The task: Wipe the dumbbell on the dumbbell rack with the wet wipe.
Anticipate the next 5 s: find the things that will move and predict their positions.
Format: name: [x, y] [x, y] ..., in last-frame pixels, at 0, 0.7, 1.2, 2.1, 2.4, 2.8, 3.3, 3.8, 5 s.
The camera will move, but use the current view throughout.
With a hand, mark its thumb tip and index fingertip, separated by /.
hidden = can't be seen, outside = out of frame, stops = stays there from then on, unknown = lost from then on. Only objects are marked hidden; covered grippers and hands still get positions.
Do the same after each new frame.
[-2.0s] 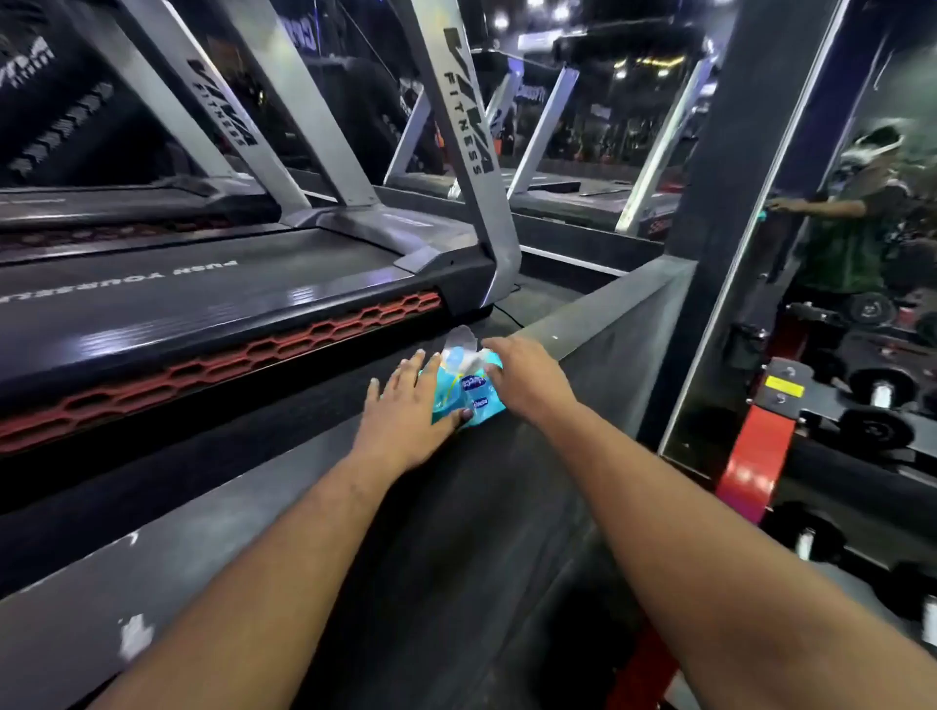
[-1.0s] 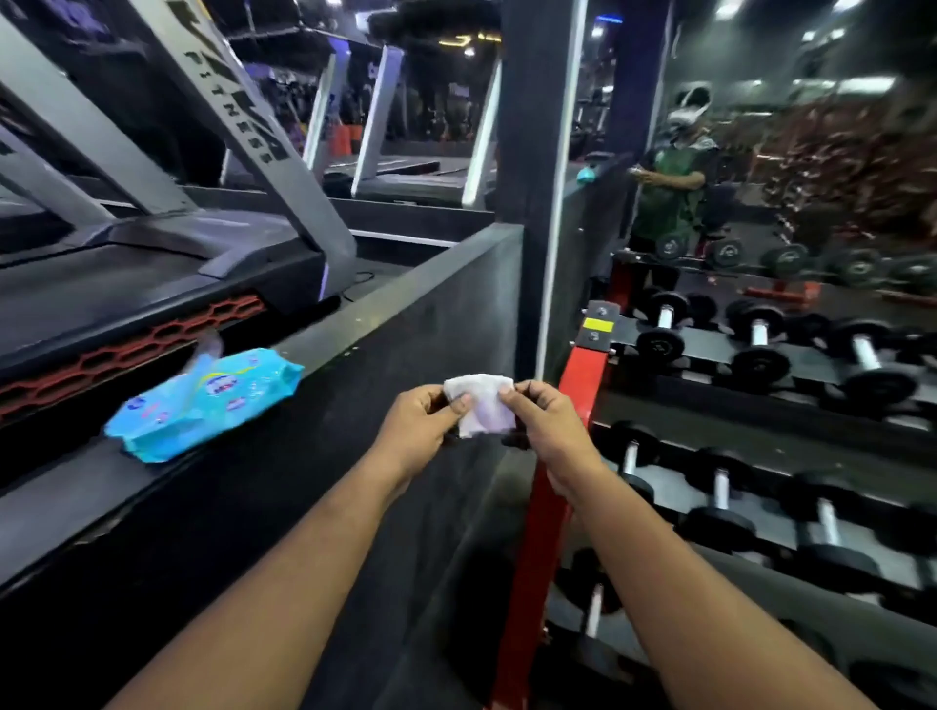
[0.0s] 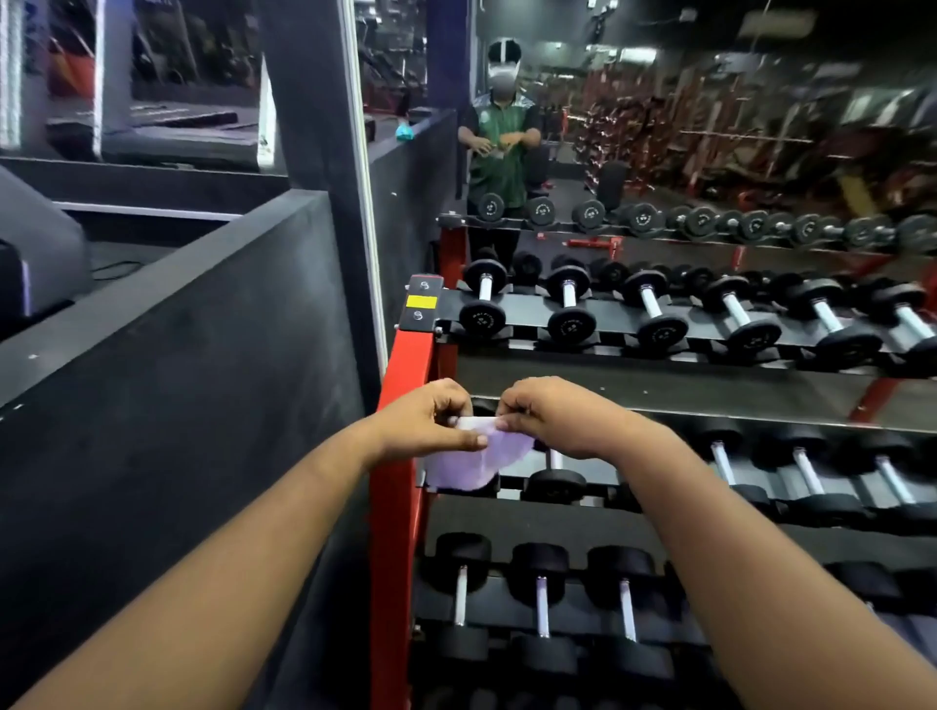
white wet wipe: [474, 454] [562, 374] [583, 344] [543, 320] [550, 311] [557, 307] [517, 299] [488, 272] [480, 285]
left hand: [485, 442]/[463, 433] [553, 353]/[546, 367] [562, 340]/[576, 334] [537, 322]/[533, 318] [547, 309]/[549, 301] [546, 307]/[554, 298] [512, 305]/[510, 289] [504, 295]/[475, 287] [496, 308]/[472, 287]
right hand: [497, 422]/[505, 430] [569, 368]/[560, 368] [602, 340]/[592, 339] [554, 319]/[553, 317] [561, 312]/[552, 306] [562, 305]/[558, 301] [518, 297]/[514, 288] [496, 280]/[485, 274] [491, 300]/[474, 285]

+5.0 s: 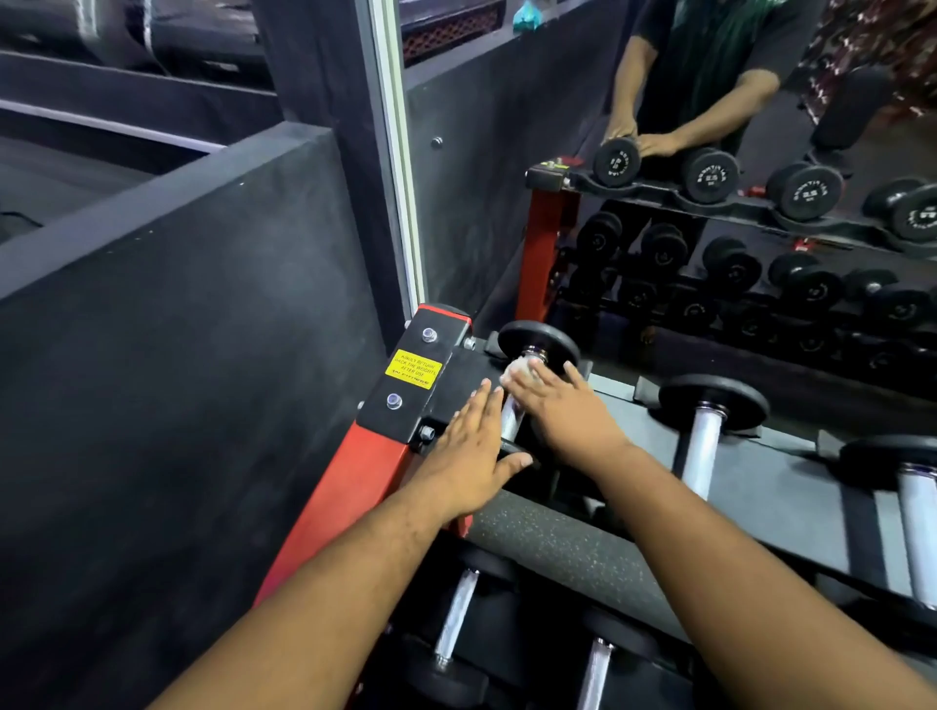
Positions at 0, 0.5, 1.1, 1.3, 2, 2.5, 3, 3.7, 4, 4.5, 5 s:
white wet wipe: [517, 375] [526, 380] [534, 387] [537, 379] [536, 381] [530, 390] [531, 378] [532, 401] [523, 421] [537, 375] [519, 383]
right hand: [530, 413]/[505, 372] [527, 417]/[513, 386] [528, 391]/[526, 380] [527, 395]/[525, 395] [525, 380]/[521, 370] [525, 373]/[518, 375] [519, 352]/[516, 370] [514, 370]/[503, 382] [509, 391]/[495, 408] [526, 401]/[524, 370] [524, 418]/[520, 405]

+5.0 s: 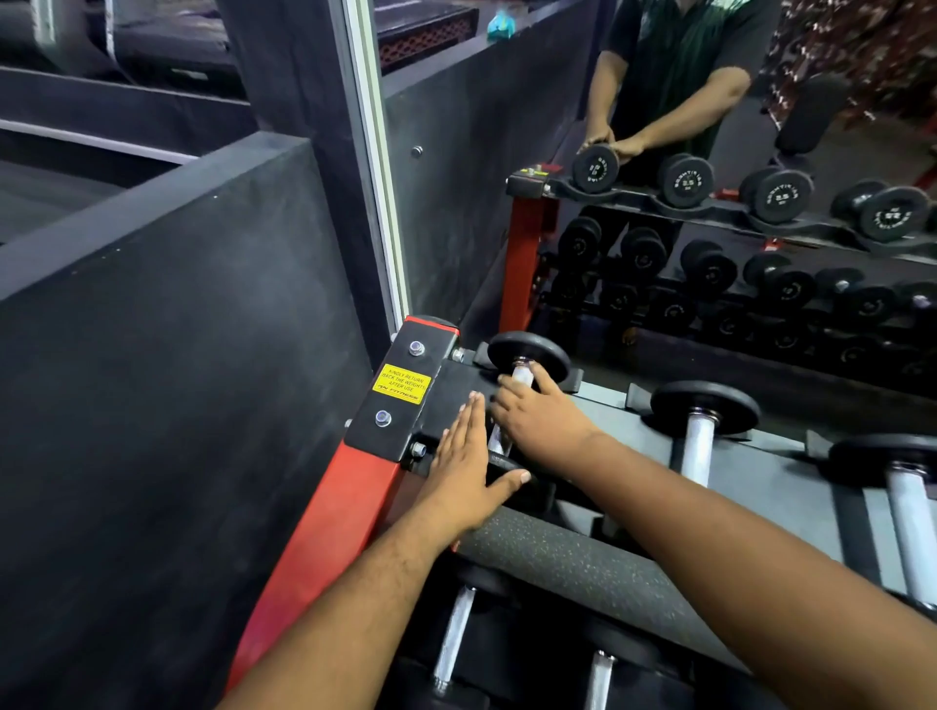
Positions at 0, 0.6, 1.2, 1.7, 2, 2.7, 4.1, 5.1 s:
white wet wipe: [511, 395] [513, 381] [514, 435] [519, 421] [523, 397] [522, 406] [514, 388] [505, 407]
right hand: [518, 431]/[512, 418] [530, 425]/[503, 381] [508, 429]/[513, 402] [510, 386]/[496, 396] [514, 380]/[506, 384] [507, 397]/[500, 391] [506, 422]/[508, 386] [525, 451]/[488, 425]

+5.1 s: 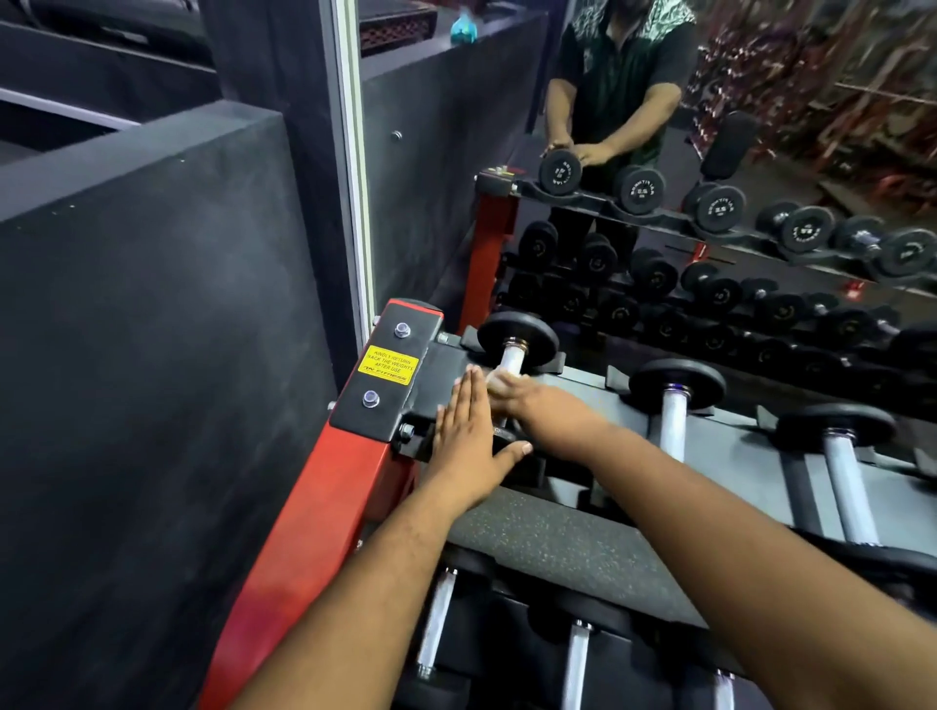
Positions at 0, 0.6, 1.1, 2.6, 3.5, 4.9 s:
white wet wipe: [499, 384] [685, 421] [678, 413] [685, 415] [694, 437] [674, 422]
left hand: [526, 441]/[470, 368] [668, 478]/[602, 410] [725, 494]/[656, 428] [716, 501]/[657, 430] stops
right hand: [519, 425]/[482, 401] [700, 449]/[666, 429] [695, 458]/[663, 415] [693, 462]/[673, 407] [694, 421]/[672, 414] [668, 395]/[652, 415]

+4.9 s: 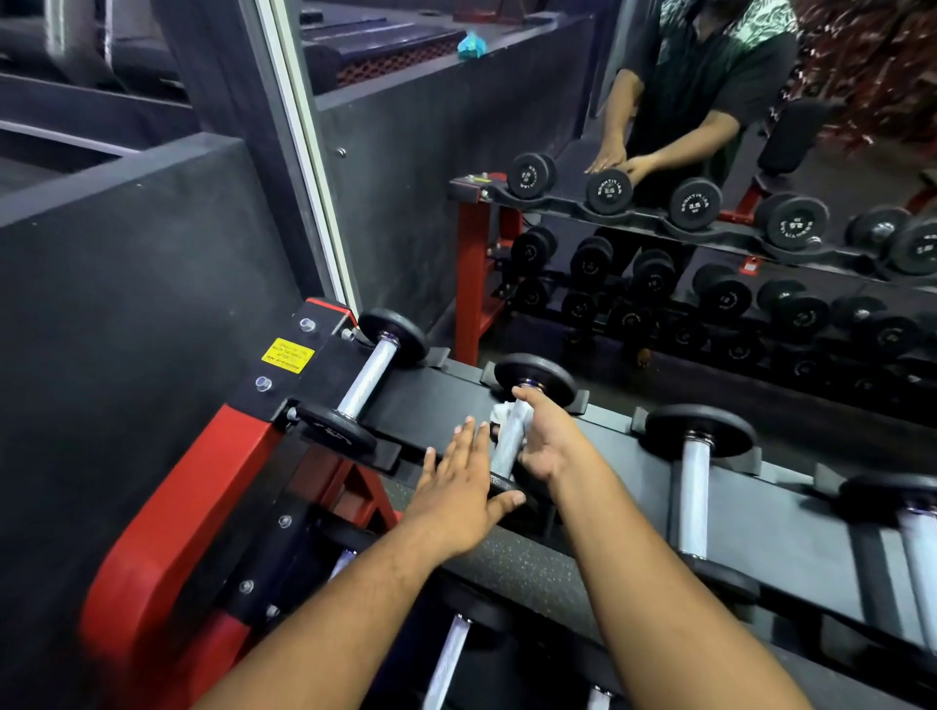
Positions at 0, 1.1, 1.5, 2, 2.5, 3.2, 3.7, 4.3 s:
white wet wipe: [511, 417] [516, 443] [512, 415] [504, 446] [515, 409] [523, 424] [522, 411] [507, 448]
right hand: [501, 389]/[495, 410] [528, 465]/[513, 428] [511, 453]/[494, 432] [534, 470]/[495, 435] [528, 451]/[507, 400] [514, 431]/[517, 401] [516, 389]/[506, 398] [508, 432]/[498, 438]

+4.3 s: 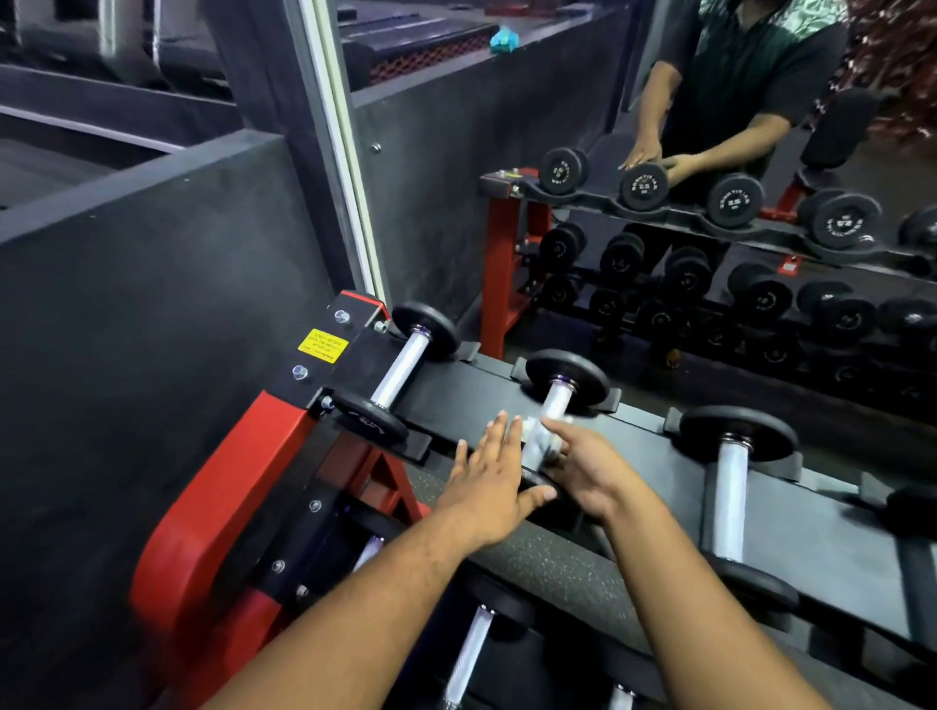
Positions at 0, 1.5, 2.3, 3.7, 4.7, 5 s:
white wet wipe: [540, 442] [540, 442] [549, 449] [560, 461] [738, 474] [739, 517]
left hand: [551, 487]/[516, 415] [553, 487]/[520, 415] [553, 486]/[519, 412] [555, 489]/[513, 415] [813, 599]/[707, 501] [796, 593]/[710, 500]
right hand: [541, 427]/[531, 432] [564, 480]/[533, 437] [557, 431]/[532, 441] [574, 482]/[543, 459] [765, 523]/[728, 468] [763, 548]/[726, 505]

